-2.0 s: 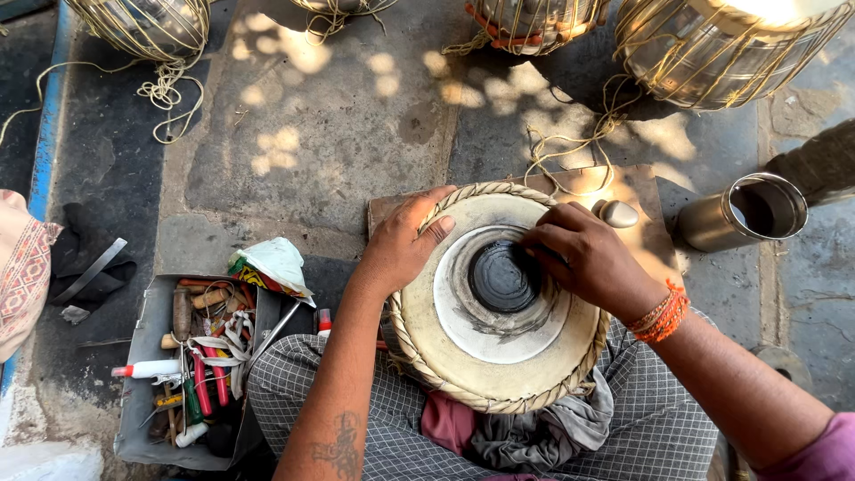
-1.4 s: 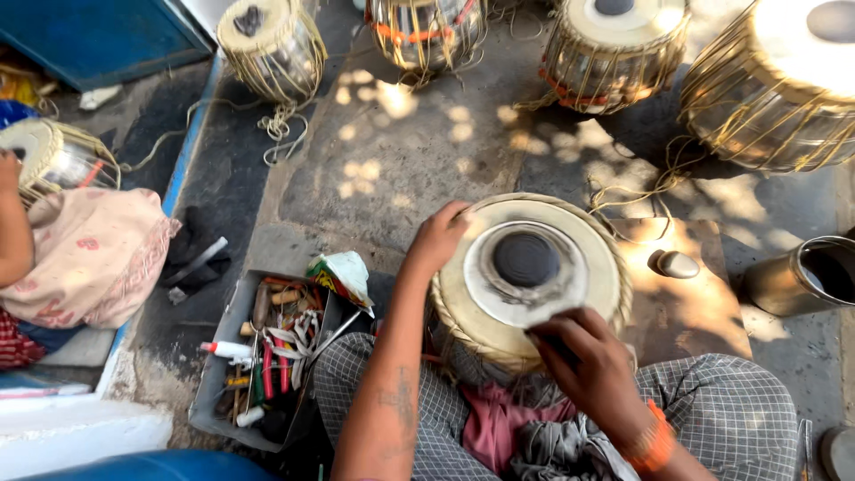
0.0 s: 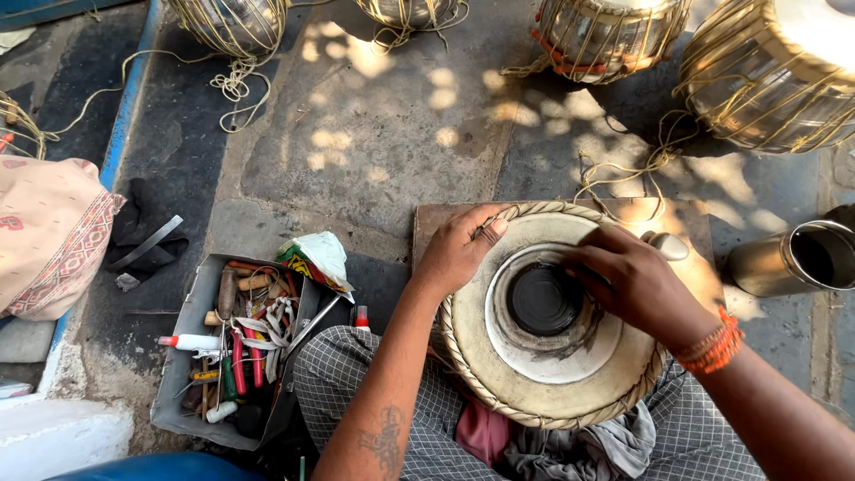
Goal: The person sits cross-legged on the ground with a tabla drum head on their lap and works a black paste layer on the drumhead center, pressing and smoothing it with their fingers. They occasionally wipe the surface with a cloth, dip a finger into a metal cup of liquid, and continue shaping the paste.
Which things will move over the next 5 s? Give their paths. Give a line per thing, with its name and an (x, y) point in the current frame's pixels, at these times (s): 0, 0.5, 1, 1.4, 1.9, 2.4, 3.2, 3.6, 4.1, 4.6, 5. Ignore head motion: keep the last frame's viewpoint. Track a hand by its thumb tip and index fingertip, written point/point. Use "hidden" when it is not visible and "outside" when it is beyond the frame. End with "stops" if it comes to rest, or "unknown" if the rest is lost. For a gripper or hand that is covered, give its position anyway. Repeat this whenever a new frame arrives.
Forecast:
tabla drum with braided rim and wet black paste center: (550, 313) (550, 283) (557, 281) (546, 300) (544, 309) (534, 303) (538, 293) (540, 302) (545, 307) (537, 305) (528, 294)
small dark scraping tool: (585, 271) (581, 332) (636, 252) (626, 276) (573, 275) (568, 358) (612, 286) (574, 261) (580, 282) (589, 309) (570, 358)
left hand: (506, 225)/(505, 207) (487, 203)/(481, 197) (429, 174)/(445, 215) (511, 209)/(515, 188) (501, 219)/(507, 200) (486, 212)/(480, 206) (492, 192)/(492, 181) (478, 226)/(469, 208) (481, 235)/(474, 216) (476, 231)/(467, 214) (457, 222)/(457, 210)
right hand: (574, 278)/(566, 261) (566, 330)/(572, 318) (614, 252)/(617, 242) (605, 279)/(608, 265) (561, 279)/(554, 264) (552, 356)/(551, 340) (593, 285)/(594, 273) (555, 270)/(551, 258) (564, 288)/(557, 273) (574, 310)/(572, 295) (551, 351)/(551, 339)

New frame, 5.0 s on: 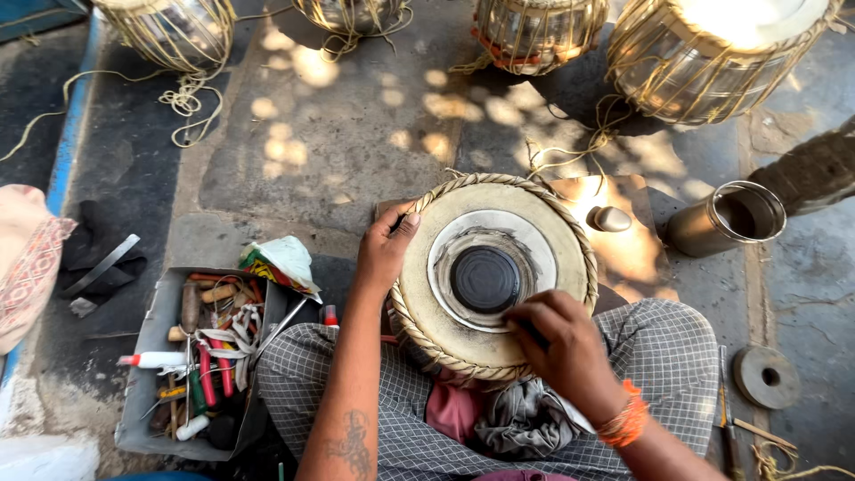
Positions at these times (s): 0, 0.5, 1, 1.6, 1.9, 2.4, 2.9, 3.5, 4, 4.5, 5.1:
tabla drum with braided rim and wet black paste center: (492, 278) (484, 277) (475, 277) (487, 288) (486, 290) (477, 287) (471, 265) (491, 283) (514, 277) (520, 263) (495, 288)
small dark scraping tool: (529, 330) (546, 259) (548, 257) (511, 255) (527, 268) (539, 296) (542, 242) (543, 256) (560, 321) (588, 222) (541, 242)
left hand: (416, 215)/(417, 205) (221, 59)/(149, 31) (439, 205)/(445, 181) (440, 221)/(434, 192) (439, 224)/(433, 194) (426, 218)/(425, 192) (392, 220)/(376, 210) (425, 225)/(421, 204) (439, 218)/(437, 199) (467, 176)/(450, 155) (451, 208)/(449, 187)
right hand: (512, 326)/(511, 314) (530, 261)/(527, 245) (534, 258)/(534, 245) (502, 261)/(494, 250) (515, 272)/(508, 259) (525, 301)/(523, 286) (522, 241)/(523, 230) (529, 261)/(523, 248) (542, 317)/(545, 304) (568, 224)/(566, 215) (529, 247)/(523, 233)

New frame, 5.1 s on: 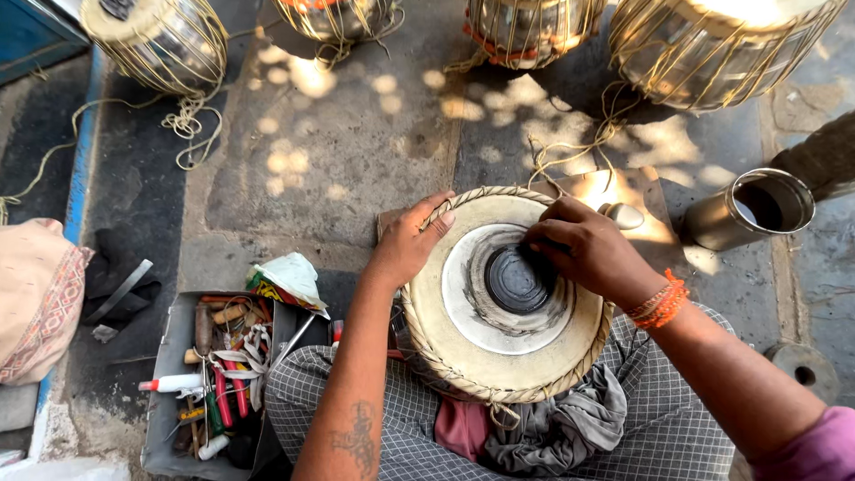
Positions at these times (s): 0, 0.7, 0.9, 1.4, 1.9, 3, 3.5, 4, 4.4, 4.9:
tabla drum with braided rim and wet black paste center: (505, 294) (488, 294) (479, 273) (471, 273) (475, 295) (503, 255) (513, 257) (510, 295) (516, 298) (507, 291)
small dark scraping tool: (549, 244) (545, 330) (511, 322) (545, 240) (558, 261) (541, 306) (575, 242) (573, 259) (542, 251) (543, 335)
left hand: (453, 215)/(450, 192) (432, 212)/(435, 194) (411, 201)/(413, 185) (419, 191)/(425, 180) (416, 224)/(416, 204) (420, 196)/(420, 191) (467, 171)/(466, 152) (460, 218)/(459, 191) (463, 223)/(463, 195) (447, 214)/(444, 197)
right hand: (536, 251)/(529, 236) (533, 328)/(531, 314) (497, 324)/(496, 312) (524, 244)/(525, 233) (536, 262)/(537, 250) (528, 308)/(524, 295) (559, 245)/(558, 235) (554, 261)/(551, 248) (530, 257)/(521, 243) (530, 335)/(525, 321)

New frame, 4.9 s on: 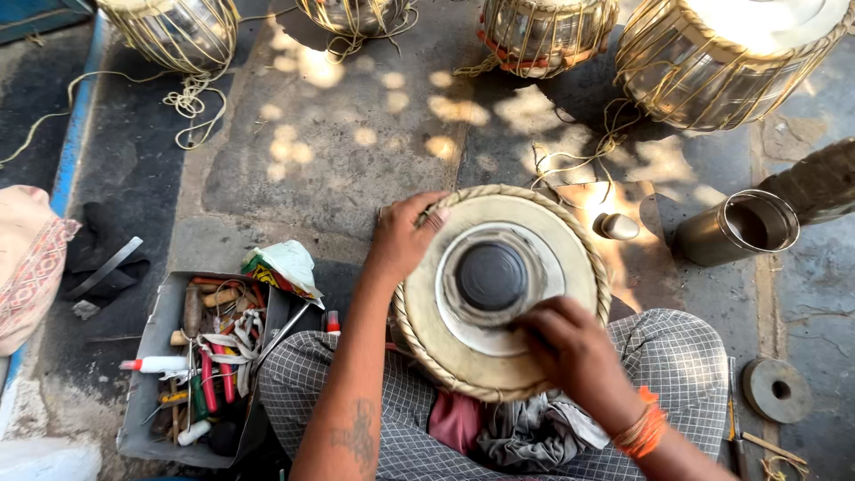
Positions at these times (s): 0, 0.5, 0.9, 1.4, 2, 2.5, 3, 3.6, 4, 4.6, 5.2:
tabla drum with braided rim and wet black paste center: (501, 291) (488, 284) (510, 291) (505, 292) (489, 279) (498, 289) (506, 289) (485, 287) (469, 263) (469, 266) (494, 274)
small dark scraping tool: (536, 335) (548, 241) (560, 254) (544, 278) (525, 347) (559, 256) (545, 274) (566, 316) (612, 268) (612, 285) (612, 285)
grey wiping cloth: (541, 432) (541, 432) (541, 432) (541, 432) (541, 432) (541, 432) (541, 432) (541, 432) (541, 432) (541, 432) (580, 406)
left hand: (447, 212)/(445, 195) (399, 209)/(377, 209) (475, 213)/(476, 183) (465, 224)/(467, 192) (417, 205)/(417, 198) (448, 208)/(446, 188) (462, 211)/(462, 192) (425, 213)/(423, 195) (377, 242)/(370, 226) (372, 236)/(363, 217) (528, 328)/(521, 302)
right hand: (522, 334)/(519, 321) (529, 244)/(530, 231) (539, 257)/(537, 244) (534, 289)/(525, 270) (508, 347)/(505, 332) (538, 257)/(536, 245) (538, 282)/(526, 264) (551, 323)/(549, 306) (599, 262)/(596, 252) (588, 329)/(587, 324) (631, 389)/(610, 382)

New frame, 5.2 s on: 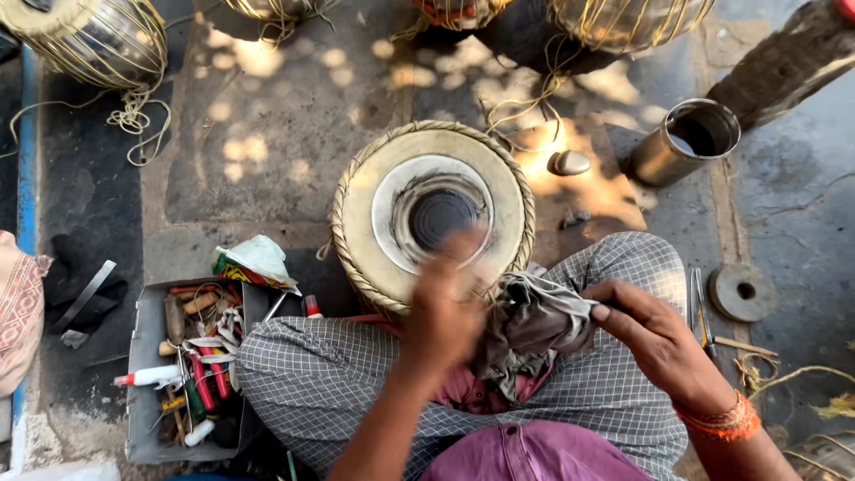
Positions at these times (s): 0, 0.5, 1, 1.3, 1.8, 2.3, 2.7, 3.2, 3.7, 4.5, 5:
tabla drum with braided rim and wet black paste center: (433, 220) (433, 220) (433, 220) (433, 220) (433, 220) (433, 224) (443, 238) (455, 245) (452, 245) (422, 226) (426, 214)
grey wiping cloth: (532, 327) (556, 304) (541, 335) (539, 334) (568, 354) (699, 294) (618, 272) (561, 301) (551, 315) (627, 265) (558, 320)
left hand: (488, 270)/(476, 247) (490, 344)/(479, 313) (465, 340)/(433, 322) (466, 317)/(456, 299) (489, 304)/(492, 296) (367, 162)/(355, 142) (373, 170)/(364, 168) (401, 190)/(397, 161) (399, 198)/(395, 169) (342, 223)/(328, 209) (500, 300)/(525, 278)
right hand: (598, 311)/(580, 310) (682, 246)/(650, 243) (639, 310)/(605, 293) (614, 339)/(631, 336) (673, 362)/(622, 361) (744, 289)/(669, 253) (633, 245)/(603, 195) (504, 211)/(485, 193) (530, 266)/(507, 244) (658, 228)/(642, 224) (580, 321)/(523, 316)

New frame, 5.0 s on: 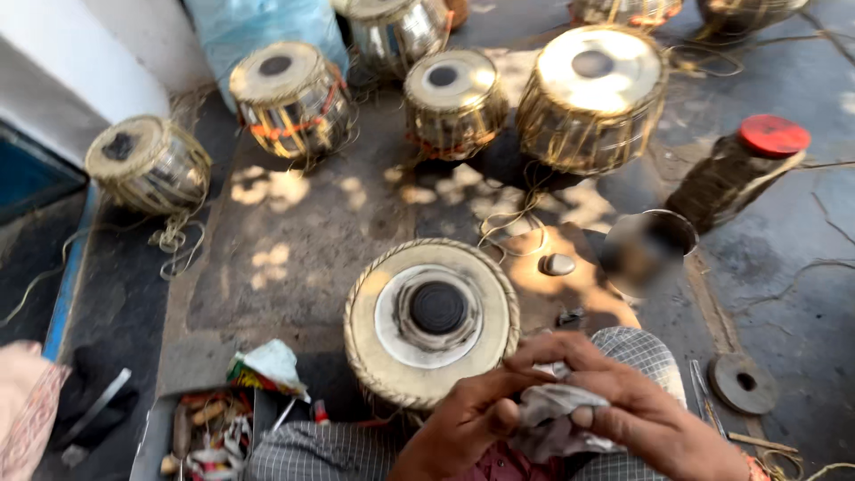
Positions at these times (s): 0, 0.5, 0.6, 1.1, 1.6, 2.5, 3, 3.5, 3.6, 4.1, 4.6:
tabla drum with braided rim and wet black paste center: (432, 322) (432, 322) (432, 322) (432, 322) (436, 325) (450, 320) (455, 335) (447, 337) (447, 336) (447, 331) (425, 332)
grey wiping cloth: (558, 418) (533, 406) (528, 410) (625, 384) (555, 361) (534, 330) (558, 365) (554, 350) (554, 357) (570, 359) (549, 368)
left hand: (505, 400)/(528, 375) (490, 357)/(496, 373) (486, 348)/(489, 365) (417, 276)/(407, 270) (379, 272)/(371, 271) (412, 311)/(406, 283) (405, 304)/(399, 281) (403, 301)/(397, 279) (402, 302)/(396, 281) (406, 304)/(401, 281) (356, 319)/(350, 307)
right hand: (578, 417)/(526, 415) (562, 396)/(537, 381) (565, 440)/(537, 423) (699, 336)/(636, 314) (537, 323)/(519, 299) (526, 327)/(498, 309) (550, 380)/(525, 367) (510, 295)/(528, 290) (504, 296)/(517, 287) (531, 352)/(519, 336) (487, 301)/(491, 293)

